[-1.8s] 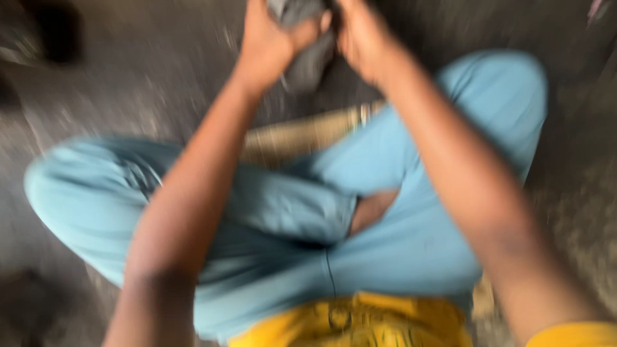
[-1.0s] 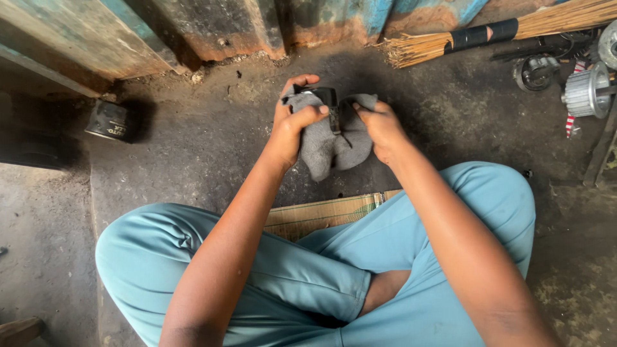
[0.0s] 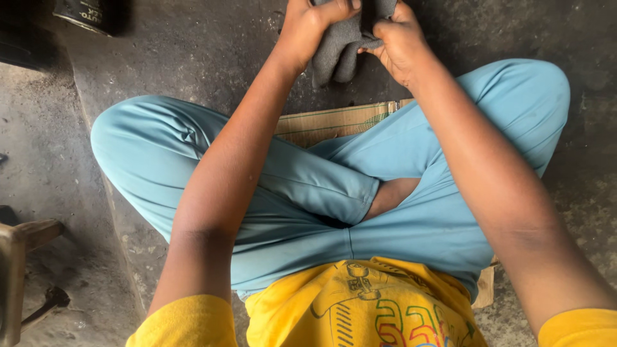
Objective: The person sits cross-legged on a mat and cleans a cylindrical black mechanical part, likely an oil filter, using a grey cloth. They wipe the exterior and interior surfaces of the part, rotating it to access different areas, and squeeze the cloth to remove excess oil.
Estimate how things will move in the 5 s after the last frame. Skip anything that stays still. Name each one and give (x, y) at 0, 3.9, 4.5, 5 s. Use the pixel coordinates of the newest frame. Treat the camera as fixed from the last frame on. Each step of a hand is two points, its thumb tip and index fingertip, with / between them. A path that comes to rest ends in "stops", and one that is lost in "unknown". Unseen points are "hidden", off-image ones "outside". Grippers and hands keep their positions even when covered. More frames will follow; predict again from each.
grey cloth: (345, 40) (333, 46) (347, 22) outside
left hand: (348, 9)/(349, 6) (335, 12)/outside outside outside
right hand: (373, 27)/(359, 6) outside/(336, 4) outside outside

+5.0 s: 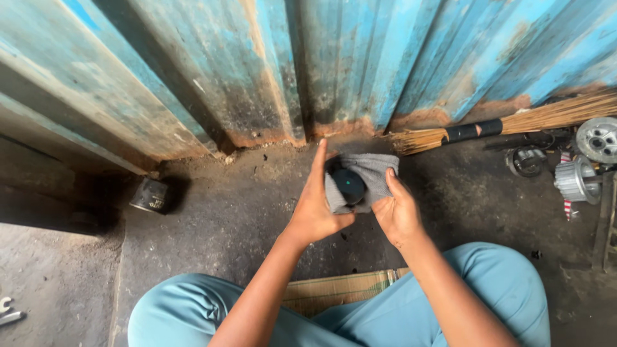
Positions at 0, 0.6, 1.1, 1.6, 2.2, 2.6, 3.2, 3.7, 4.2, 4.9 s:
black cylindrical oil filter: (348, 185) (330, 190) hidden hidden (329, 191) (339, 194) (360, 202) (333, 184) (335, 174) (345, 177)
grey cloth: (368, 178) (341, 194) (345, 198) (347, 193) (352, 190) (346, 200) (396, 197) (376, 201) (375, 194) (375, 193)
left hand: (350, 213)/(319, 135) (348, 215)/(324, 146) (350, 216)/(326, 149) (345, 215)/(317, 142) (343, 208)/(309, 140) (355, 212)/(322, 140) (362, 239)/(346, 134) (313, 181)/(319, 133) (325, 177)/(315, 149) (353, 203)/(325, 146)
right hand: (390, 169)/(373, 166) (352, 200)/(358, 207) (350, 200)/(354, 206) (354, 196)/(358, 205) (362, 195)/(350, 190) (356, 204)/(351, 208) (432, 174)/(411, 165) (422, 178)/(399, 167) (400, 200)/(396, 171) (372, 203)/(372, 182)

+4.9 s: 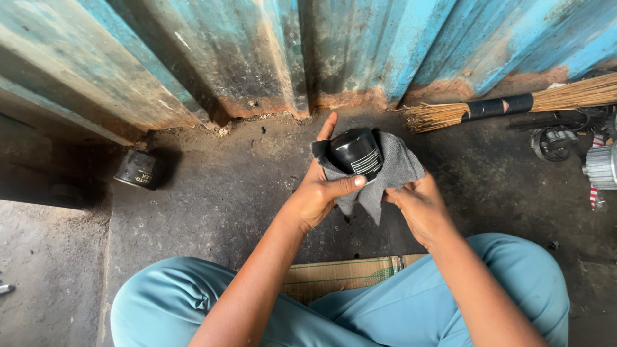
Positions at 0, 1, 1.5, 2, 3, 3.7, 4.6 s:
black cylindrical oil filter: (356, 153) (358, 157) (356, 154) (364, 164) (344, 157) (352, 163) (352, 156)
grey cloth: (388, 173) (393, 169) (380, 177) (389, 173) (375, 167) (382, 160) (382, 142)
left hand: (364, 184)/(334, 116) (358, 175)/(336, 121) (358, 173)/(336, 125) (360, 178)/(337, 132) (349, 152)/(315, 125) (341, 150)/(327, 131) (336, 144)/(320, 122)
right hand: (383, 184)/(383, 159) (386, 175)/(391, 149) (385, 175)/(386, 156) (393, 170)/(388, 155) (356, 191)/(370, 161) (383, 161)/(374, 151) (386, 164)/(367, 154)

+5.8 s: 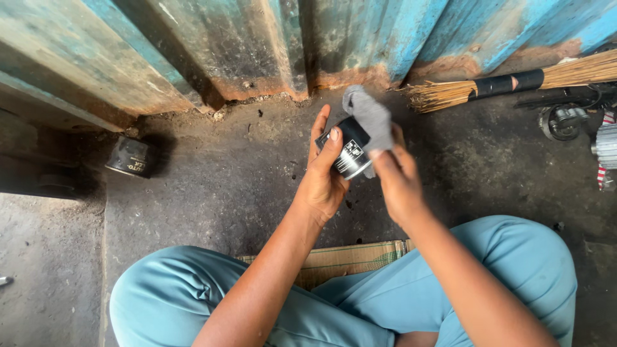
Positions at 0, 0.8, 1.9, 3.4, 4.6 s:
black cylindrical oil filter: (346, 148) (348, 154) (350, 157) (362, 159) (345, 142)
grey cloth: (371, 120) (369, 127) (367, 130) (464, 144) (374, 146)
left hand: (336, 130)/(328, 108) (334, 133)/(324, 118) (366, 146)/(327, 108) (351, 137)/(343, 116) (323, 123)/(352, 139)
right hand: (378, 150)/(372, 130) (372, 149)/(366, 131) (378, 156)/(365, 154) (480, 116)/(480, 119) (374, 166)/(380, 167)

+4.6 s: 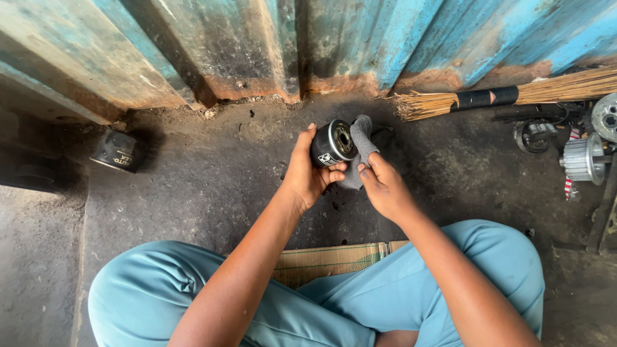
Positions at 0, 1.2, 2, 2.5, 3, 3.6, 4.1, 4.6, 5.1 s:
black cylindrical oil filter: (333, 144) (330, 157) (334, 148) (336, 151) (335, 153) (351, 163) (353, 167) (340, 159) (348, 173)
grey cloth: (361, 149) (346, 152) (452, 146) (397, 163) (369, 171) (370, 168) (371, 168) (367, 160) (365, 150)
left hand: (312, 125)/(340, 141) (316, 135)/(340, 158) (316, 120)/(333, 150) (314, 126)/(334, 149) (316, 130)/(333, 153) (332, 139)/(344, 161) (333, 146)/(352, 173) (321, 133)/(340, 158) (338, 140)/(342, 170)
right hand: (360, 169)/(366, 170) (355, 183)/(342, 184) (477, 133)/(472, 127) (392, 152)/(386, 151) (376, 159)/(361, 149) (374, 144)/(374, 153) (368, 144)/(371, 153) (364, 152)/(363, 148) (364, 151)/(363, 143)

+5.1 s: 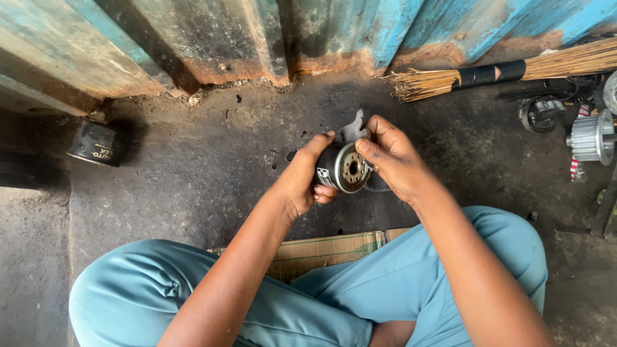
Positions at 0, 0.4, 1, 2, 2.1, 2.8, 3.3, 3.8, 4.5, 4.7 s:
black cylindrical oil filter: (342, 168) (334, 157) (350, 165) (329, 147) (332, 151) (343, 154) (338, 150) (331, 143) (327, 140) (352, 154)
grey cloth: (361, 143) (364, 151) (373, 129) (403, 162) (397, 161) (372, 148) (370, 148) (357, 167) (352, 168) (364, 175)
left hand: (331, 133)/(336, 165) (314, 125)/(332, 156) (336, 130)/(344, 163) (302, 121)/(324, 154) (307, 124)/(325, 157) (323, 126)/(336, 156) (314, 122)/(336, 155) (305, 118)/(332, 149) (296, 117)/(318, 132) (322, 125)/(334, 141)
right hand: (360, 144)/(359, 135) (358, 155)/(348, 135) (384, 125)/(377, 118) (412, 125)/(415, 113) (398, 132)/(402, 116) (369, 143)/(379, 112) (362, 150)/(357, 131) (368, 147)/(365, 124) (363, 152)/(358, 134) (376, 138)/(377, 111)

